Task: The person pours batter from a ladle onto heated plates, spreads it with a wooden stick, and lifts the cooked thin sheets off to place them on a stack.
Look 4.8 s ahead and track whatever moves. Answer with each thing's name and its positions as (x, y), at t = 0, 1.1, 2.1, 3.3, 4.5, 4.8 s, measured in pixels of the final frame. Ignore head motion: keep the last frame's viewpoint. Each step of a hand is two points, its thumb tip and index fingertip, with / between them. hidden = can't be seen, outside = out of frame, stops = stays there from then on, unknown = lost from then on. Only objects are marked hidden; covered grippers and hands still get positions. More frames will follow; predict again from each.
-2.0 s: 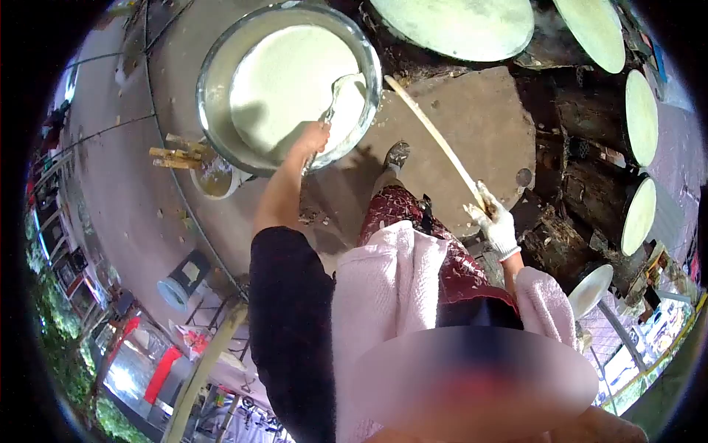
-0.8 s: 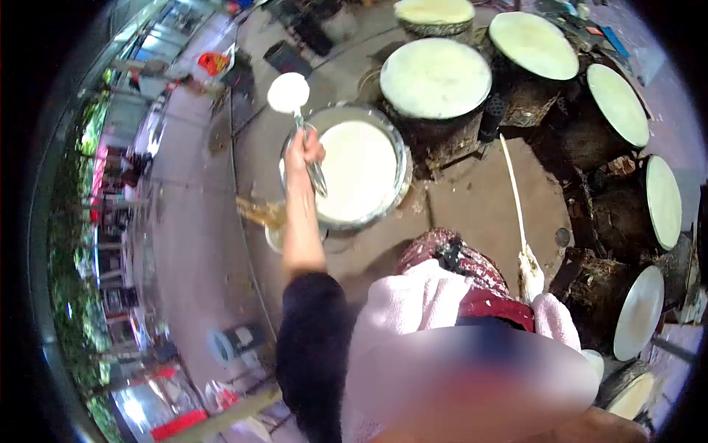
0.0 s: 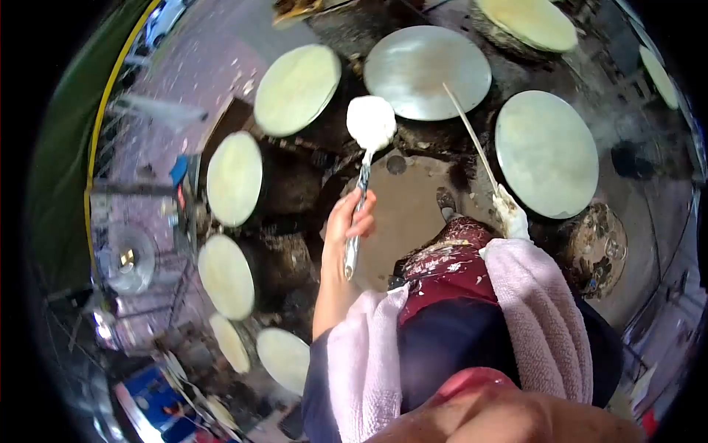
metal ladle: (368, 153) (302, 31) (292, 68) (330, 59) (277, 88) (292, 79)
flat wooden stick: (473, 138) (431, 49) (389, 51) (383, 52) (354, 87) (401, 69)
left hand: (355, 188)/(371, 198) (304, 56)/(307, 59) (298, 84)/(301, 89) (322, 83)/(315, 84) (275, 113)/(277, 117) (292, 106)/(296, 110)
right hand: (496, 201)/(499, 187) (425, 77)/(436, 79) (410, 73)/(413, 76) (419, 57)/(417, 58) (363, 123)/(371, 120) (399, 94)/(407, 108)

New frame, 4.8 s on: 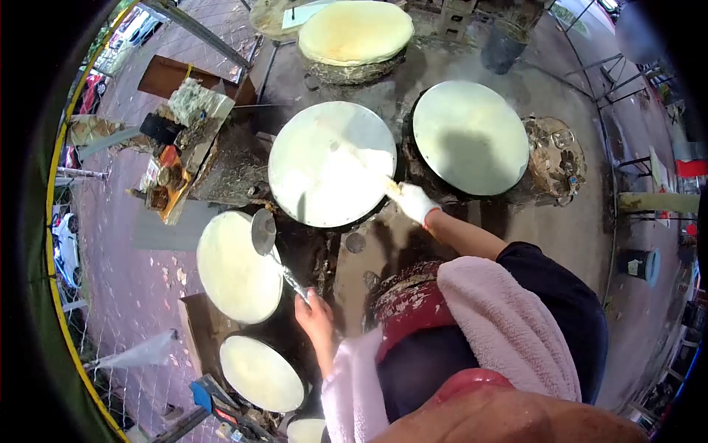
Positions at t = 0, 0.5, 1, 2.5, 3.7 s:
metal ladle: (277, 261) (291, 243) (294, 254) (330, 194) (258, 372)
flat wooden stick: (363, 163) (360, 165) (333, 113) (402, 188) (299, 227)
left hand: (310, 289)/(316, 289) (328, 275)/(333, 276) (333, 282)/(337, 284) (338, 195)/(341, 199) (273, 385)/(280, 380)
right hand: (388, 189)/(397, 196) (401, 185)/(405, 185) (352, 108)/(353, 103) (416, 192)/(410, 189) (354, 231)/(341, 214)

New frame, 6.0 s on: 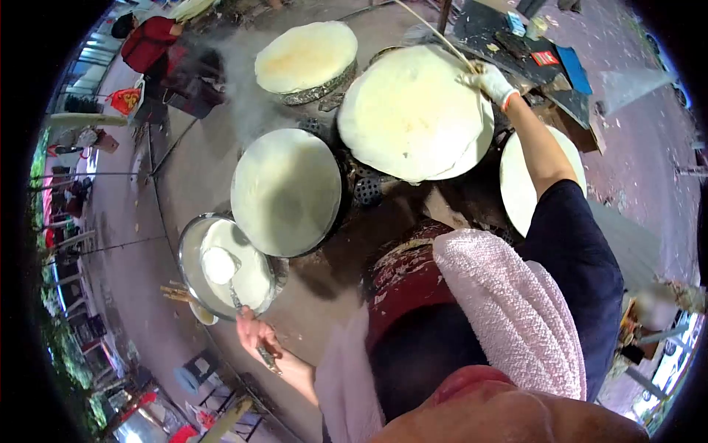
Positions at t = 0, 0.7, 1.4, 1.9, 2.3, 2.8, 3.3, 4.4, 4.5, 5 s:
metal ladle: (232, 291) (216, 289) (201, 296) (194, 296) (199, 298) (204, 298) (208, 289) (264, 287) (264, 290) (206, 335)
flat wooden stick: (439, 37) (431, 46) (431, 44) (381, 18) outside (261, 88) (244, 111) (301, 293) (300, 302) (270, 328)
thin round cooked sheet: (412, 112) (425, 109) (431, 112) (412, 104) (349, 33) (297, 50) (304, 55) stops
thin round cooked sheet: (470, 155) (470, 155) (422, 116) (299, 166) (186, 123) (264, 57) hidden hidden hidden hidden
left hand: (235, 321)/(241, 310) (216, 317)/(222, 304) (200, 315)/(204, 307) (196, 312)/(200, 303) (204, 315)/(207, 307) (208, 316)/(209, 303) (215, 307)/(220, 300) (267, 294)/(274, 300) (268, 299)/(273, 303) (207, 343)/(212, 344)
right hand: (460, 77)/(461, 71) (468, 79)/(471, 64) (471, 83)/(471, 72) (402, 60)/(393, 43) outside (277, 73)/(275, 70) (276, 105)/(268, 92) (332, 325)/(334, 314) (331, 331)/(334, 326) (320, 357)/(316, 342)

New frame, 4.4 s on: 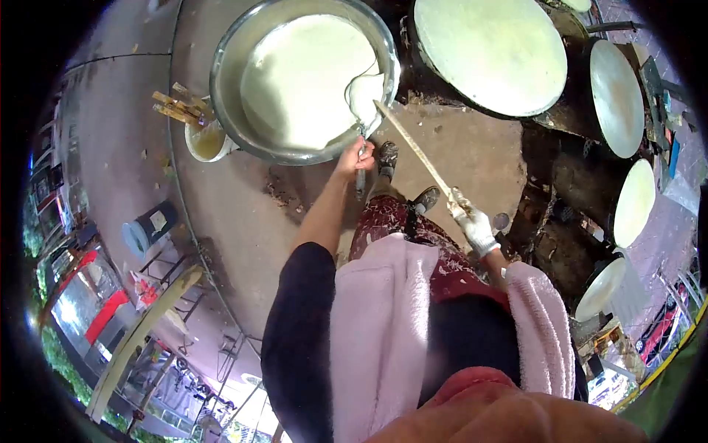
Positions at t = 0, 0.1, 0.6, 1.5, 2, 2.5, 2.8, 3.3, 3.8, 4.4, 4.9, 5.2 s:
metal ladle: (362, 124) (370, 127) (311, 157) outside (662, 146) (647, 116) (651, 70) (636, 55) (624, 64) (602, 73) (598, 52) (609, 64)
flat wooden stick: (420, 155) (414, 166) (421, 188) (522, 147) (616, 180) (642, 142) (642, 132) (630, 107) (638, 118) (631, 101) (628, 108) (629, 102)
left hand: (360, 135)/(369, 148) (367, 143)/(378, 151) (293, 178)/(313, 182) outside (657, 142)/(653, 151) (645, 125)/(641, 126) (641, 90)/(641, 79) (631, 90)/(626, 91) (624, 97)/(619, 103) (602, 109)/(602, 117) (598, 82)/(590, 78) (601, 86)/(596, 81)
right hand: (455, 213)/(455, 200) (448, 221)/(446, 215) (468, 255)/(470, 231) (519, 204)/(528, 187) (597, 220)/(599, 211) (628, 170)/(634, 171) (635, 152)/(628, 147) (628, 151)/(624, 144) (639, 151)/(636, 143) (642, 143)/(636, 135) (645, 147)/(639, 142) (643, 137)/(637, 130)

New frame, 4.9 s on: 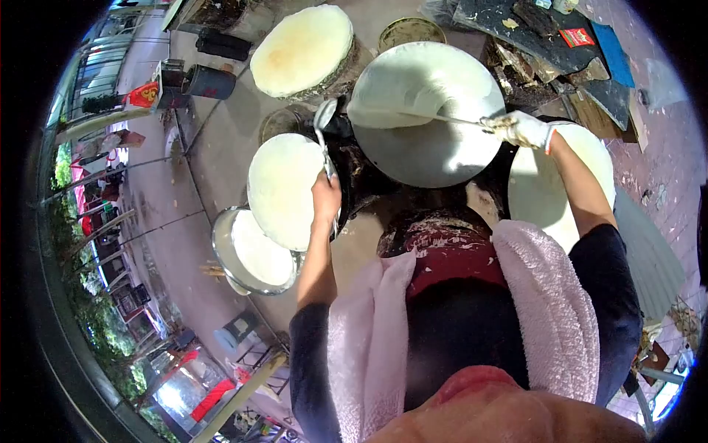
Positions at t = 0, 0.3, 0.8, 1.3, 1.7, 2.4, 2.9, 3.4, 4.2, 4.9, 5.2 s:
metal ladle: (322, 142) (349, 126) (384, 187) (281, 200) (300, 208) (333, 205) (335, 206) (405, 125) (413, 150) (595, 303) (600, 347)
flat wooden stick: (431, 117) (432, 105) (457, 151) (430, 149) (441, 149) (456, 169) (432, 92) (508, 173) (431, 184) (565, 308) (578, 354)
left hand: (334, 175)/(331, 178) (347, 168)/(340, 170) (369, 217)/(363, 217) (294, 229)/(298, 229) (316, 240)/(323, 240) (350, 239)/(355, 241) (354, 241)/(355, 245) (410, 159)/(410, 167) (421, 159)/(419, 167) (572, 302)/(566, 309) (592, 348)/(585, 349)
right hand: (498, 128)/(489, 129) (491, 116)/(482, 113) (470, 199)/(461, 199) (424, 188)/(432, 192) (456, 197)/(463, 199) (482, 204)/(492, 189) (473, 144)/(484, 125) (508, 197)/(504, 186) (434, 212)/(433, 202) (527, 330)/(534, 323) (542, 363)/(545, 359)

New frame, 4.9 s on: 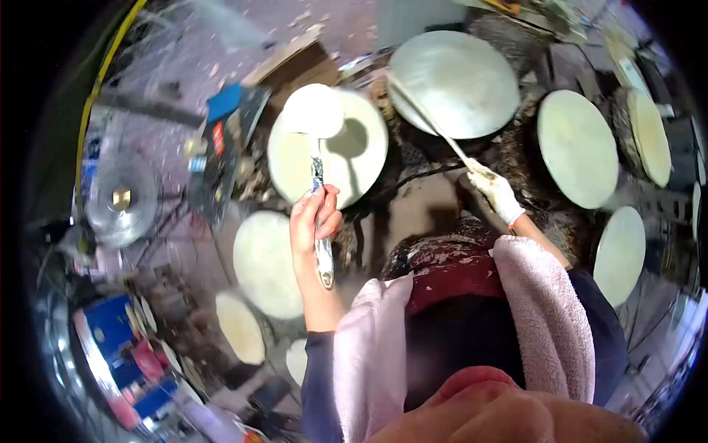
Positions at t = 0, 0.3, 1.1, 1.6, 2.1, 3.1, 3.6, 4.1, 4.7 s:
metal ladle: (315, 153) (458, 55) (363, 20) (336, 89) (354, 94) (368, 114) (395, 103) (409, 108) (331, 154)
flat wooden stick: (436, 126) (516, 74) (472, 75) (480, 76) (489, 64) (461, 82) (461, 89) (461, 112) (443, 126)
left hand: (314, 195)/(330, 196) (462, 72)/(468, 83) (386, 62)/(381, 63) (364, 120)/(364, 123) (380, 122)/(383, 128) (385, 141)/(382, 149) (397, 144)/(390, 146) (410, 145)/(405, 144) (350, 190)/(352, 195)
right hand: (469, 180)/(467, 167) (534, 136)/(532, 129) (485, 113)/(490, 119) (506, 109)/(505, 108) (513, 94)/(509, 92) (509, 86)/(501, 87) (509, 94)/(502, 95) (466, 131)/(462, 138) (461, 154)/(462, 157)

